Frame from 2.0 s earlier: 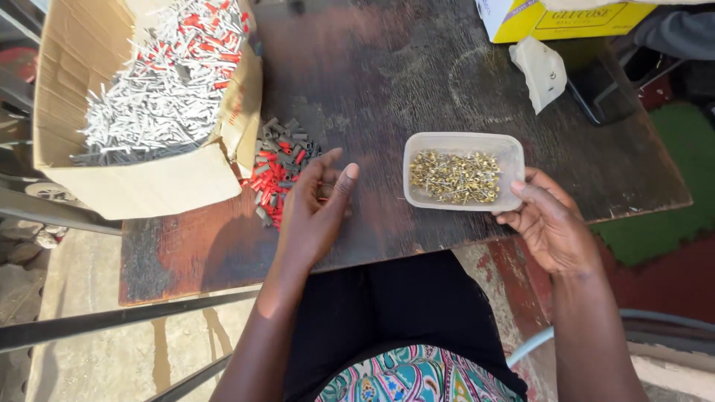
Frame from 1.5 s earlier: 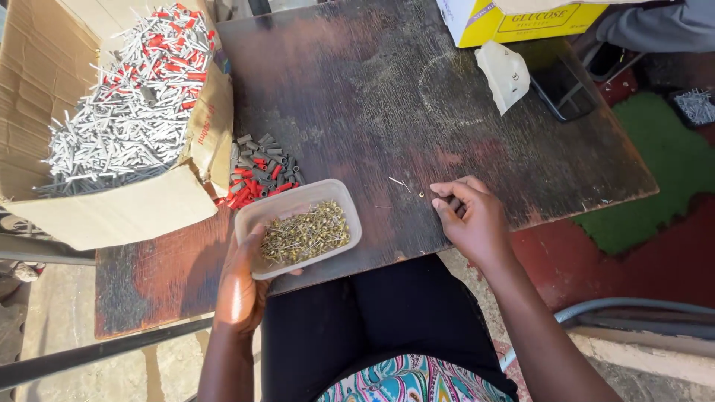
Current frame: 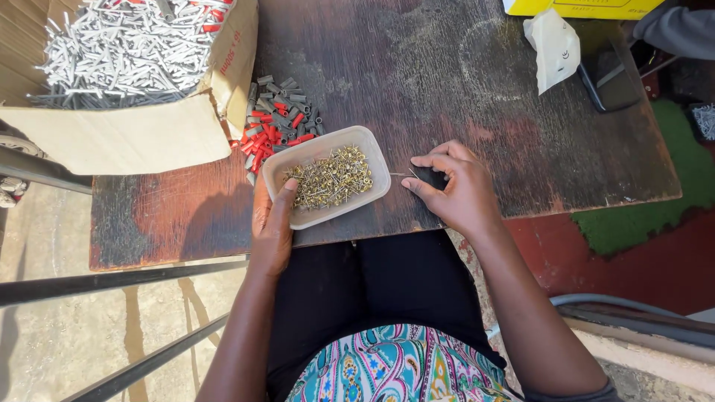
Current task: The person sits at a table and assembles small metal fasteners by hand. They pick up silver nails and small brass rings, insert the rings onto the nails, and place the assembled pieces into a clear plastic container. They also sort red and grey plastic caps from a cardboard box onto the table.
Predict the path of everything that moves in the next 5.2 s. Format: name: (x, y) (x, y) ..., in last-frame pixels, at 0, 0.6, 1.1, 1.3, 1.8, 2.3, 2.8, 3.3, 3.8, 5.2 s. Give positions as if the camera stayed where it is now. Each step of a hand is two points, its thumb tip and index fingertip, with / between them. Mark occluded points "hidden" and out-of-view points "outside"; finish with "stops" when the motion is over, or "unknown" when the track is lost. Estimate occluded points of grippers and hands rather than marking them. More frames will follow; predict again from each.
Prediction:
right hand: (411, 178)/(410, 159) (403, 162)/(411, 160) (397, 134)/(393, 128) (415, 178)/(417, 166) (405, 150)/(410, 155) (400, 138)/(394, 129) (384, 141)/(391, 140) (412, 160)/(415, 158) (389, 142)/(397, 142) (343, 150)/(332, 146)

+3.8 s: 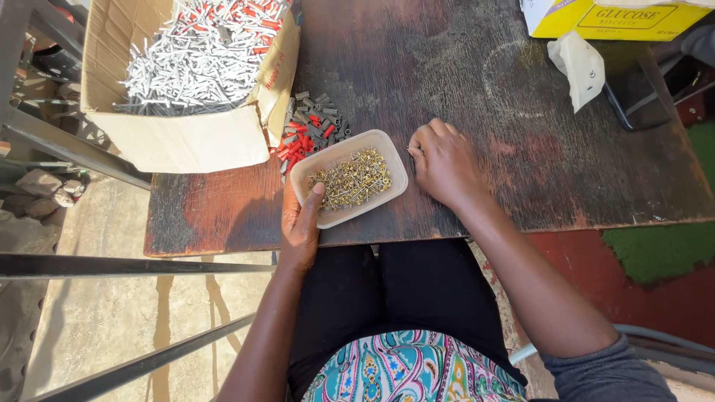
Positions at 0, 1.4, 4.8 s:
right hand: (412, 152)/(420, 152) (370, 154)/(360, 151) outside

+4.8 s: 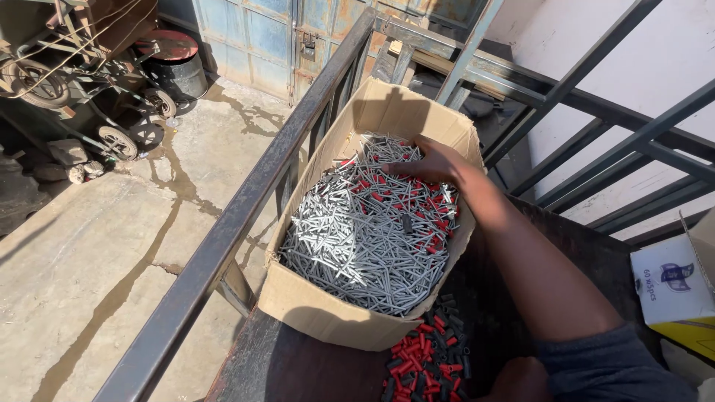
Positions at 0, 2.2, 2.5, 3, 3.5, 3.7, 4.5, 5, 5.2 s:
handful of grey sticks and red caps: hidden (442, 155) (455, 145) (498, 149) (571, 319) (568, 334) (583, 350) stops
right hand: (387, 171)/(405, 151) (422, 142)/(431, 135) (442, 129)/(450, 130) (497, 137)/(491, 138) (571, 303)/(574, 293) (565, 323)/(572, 311) outside/(644, 401) outside outside

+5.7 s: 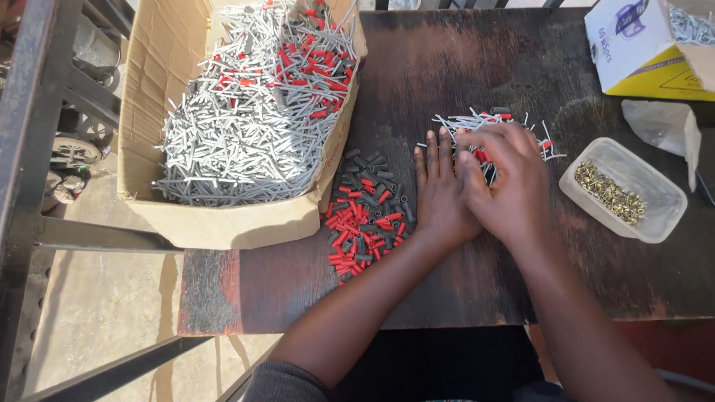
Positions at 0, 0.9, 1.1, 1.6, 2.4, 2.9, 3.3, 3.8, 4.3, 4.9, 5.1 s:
handful of grey sticks and red caps: hidden hidden hidden hidden hidden hidden hidden (290, 38) outside (518, 98) (504, 119)
left hand: (485, 207)/(460, 141) (502, 207)/(459, 138) (506, 206)/(458, 139) (493, 215)/(463, 151) (501, 210)/(461, 147) (499, 209)/(461, 145) (497, 204)/(469, 142) (496, 207)/(470, 143) (504, 204)/(459, 135) (505, 212)/(454, 134) (506, 213)/(455, 134)
right hand: (463, 161)/(459, 143) (371, 26)/(346, 23) (306, 36)/(293, 16) (265, 74)/(286, 43) (267, 82)/(285, 57) (278, 89)/(281, 62) (279, 87)/(283, 60) (281, 55)/(278, 24) outside (512, 96)/(515, 82) (499, 124)/(503, 105)

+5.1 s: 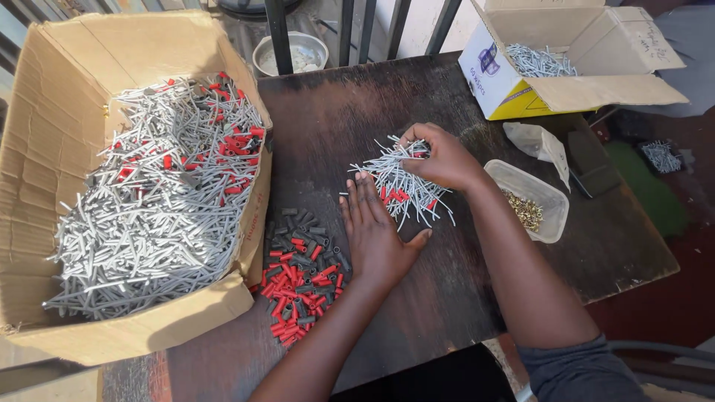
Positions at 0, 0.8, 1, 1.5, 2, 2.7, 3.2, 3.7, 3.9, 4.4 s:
small bunch of grey sticks: hidden hidden hidden (451, 217) (439, 276) (447, 286) (439, 285) (441, 281) (442, 281) (449, 276)
left hand: (429, 239)/(366, 177) (418, 239)/(384, 171) (414, 270)/(392, 214) (432, 272)/(421, 247) (444, 292)/(415, 251) (461, 288)/(447, 254) (461, 300)/(436, 261) (433, 297)/(435, 289) (439, 297)/(440, 283) (444, 265)/(440, 263)
right hand: (403, 161)/(403, 143) (479, 241)/(476, 217) (441, 227)/(455, 193) (455, 216)/(457, 212) (460, 292)/(451, 277) (478, 278)/(465, 260) (454, 258)/(444, 245) (474, 251)/(471, 250) (482, 244)/(480, 243) (487, 238)/(488, 233)

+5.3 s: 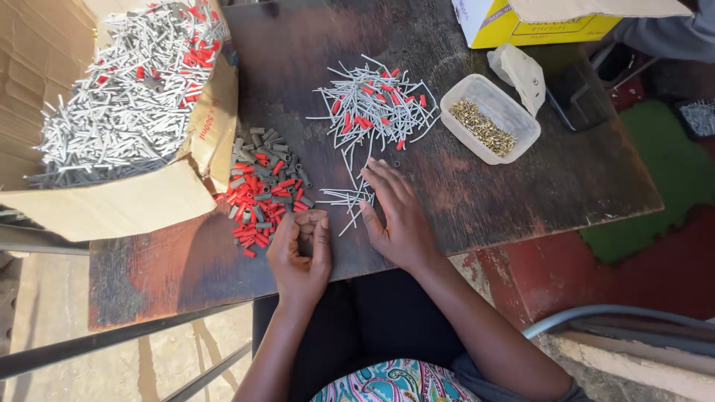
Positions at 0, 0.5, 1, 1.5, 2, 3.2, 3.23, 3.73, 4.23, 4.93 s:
small bunch of grey sticks: (351, 198) (327, 212) (310, 204) (334, 211) (356, 205) (367, 202) (367, 202) (367, 202) (367, 202) (364, 219)
left hand: (324, 219)/(326, 216) (269, 229)/(274, 225) (267, 225)/(269, 222) (286, 222)/(288, 218) (340, 229)/(351, 223) (290, 220)/(265, 194) (296, 219)/(271, 192) (247, 242)/(228, 229) (315, 255)/(297, 232) (382, 225)/(373, 198)
right hand: (363, 202)/(358, 174) (337, 227)/(334, 188) (320, 238)/(326, 190) (353, 207)/(343, 200) (371, 209)/(363, 200) (292, 219)/(287, 214) (298, 218)/(295, 215) (458, 144)/(459, 145) (531, 125)/(538, 93) (379, 209)/(369, 202)

